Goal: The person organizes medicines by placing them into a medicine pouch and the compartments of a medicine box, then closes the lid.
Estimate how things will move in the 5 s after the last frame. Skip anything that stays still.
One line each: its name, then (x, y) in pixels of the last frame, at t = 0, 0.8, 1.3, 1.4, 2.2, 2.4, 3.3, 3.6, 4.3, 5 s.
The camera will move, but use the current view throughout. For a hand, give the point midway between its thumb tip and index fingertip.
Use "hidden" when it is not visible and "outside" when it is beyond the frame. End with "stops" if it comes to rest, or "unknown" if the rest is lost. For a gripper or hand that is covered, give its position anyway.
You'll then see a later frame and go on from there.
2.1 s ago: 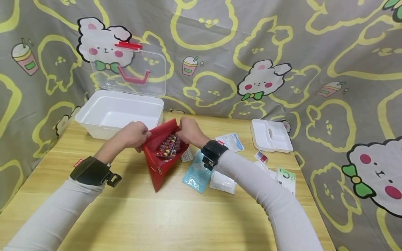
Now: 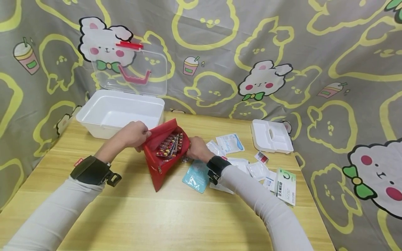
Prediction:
small silver blister pack: (187, 158) (187, 158) (192, 151) (194, 148) (177, 140) (172, 142) (174, 143) (174, 143) hidden hidden
right hand: (185, 150) (189, 147) (194, 138) (195, 135) (179, 129) (176, 131) (176, 128) (177, 128) (197, 127) (225, 161)

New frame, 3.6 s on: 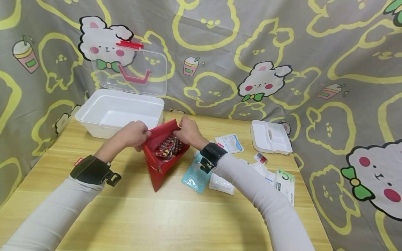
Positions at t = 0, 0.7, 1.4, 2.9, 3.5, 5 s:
white medicine sachet: (222, 184) (222, 184) (222, 184) (230, 166) (211, 145) (168, 151)
right hand: (177, 129) (197, 127) (224, 162) (236, 159) (214, 138) (170, 144)

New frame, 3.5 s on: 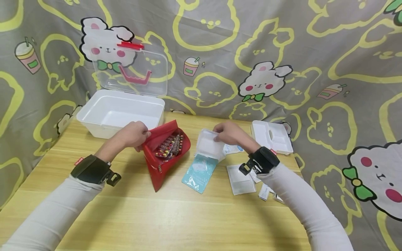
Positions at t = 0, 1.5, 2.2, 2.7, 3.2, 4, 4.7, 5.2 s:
white medicine sachet: (210, 145) (168, 151) (168, 156) (167, 157) (167, 157) (172, 154) stops
right hand: (214, 138) (170, 144) (170, 155) (168, 156) (169, 155) (197, 139) (213, 141) (212, 148)

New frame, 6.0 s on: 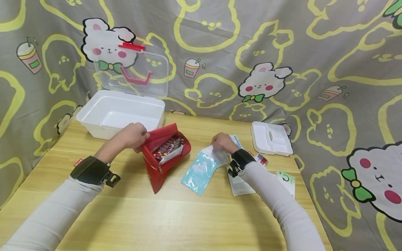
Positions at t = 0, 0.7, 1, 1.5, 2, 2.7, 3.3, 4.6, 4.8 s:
white medicine sachet: (217, 155) (220, 153) (220, 149) (211, 140) (199, 130) (174, 137) (167, 148) (165, 155) (165, 155)
right hand: (214, 148) (219, 145) (222, 139) (216, 132) (204, 123) (181, 128) (173, 140) (170, 147) (169, 148)

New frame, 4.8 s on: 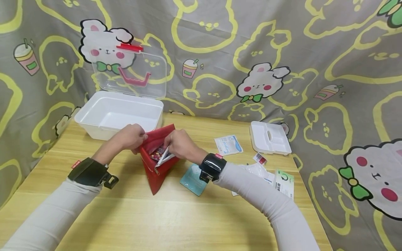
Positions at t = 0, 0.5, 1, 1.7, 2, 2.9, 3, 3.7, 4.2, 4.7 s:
white medicine sachet: (243, 182) (243, 182) (243, 182) (243, 182) (243, 182) (243, 182) (243, 182) (246, 177) (245, 176) (245, 174)
right hand: (168, 148) (168, 149) (165, 145) (190, 129) (207, 127) (249, 142) (248, 146) (242, 168) stops

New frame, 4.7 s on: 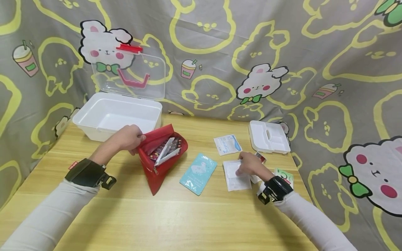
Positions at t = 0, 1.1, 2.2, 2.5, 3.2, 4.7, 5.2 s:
white medicine sachet: (237, 176) (230, 166) (208, 125) (191, 122) (160, 144) (159, 162) (161, 159)
right hand: (239, 170) (237, 158) (210, 120) (193, 115) (162, 137) (160, 162) (159, 149)

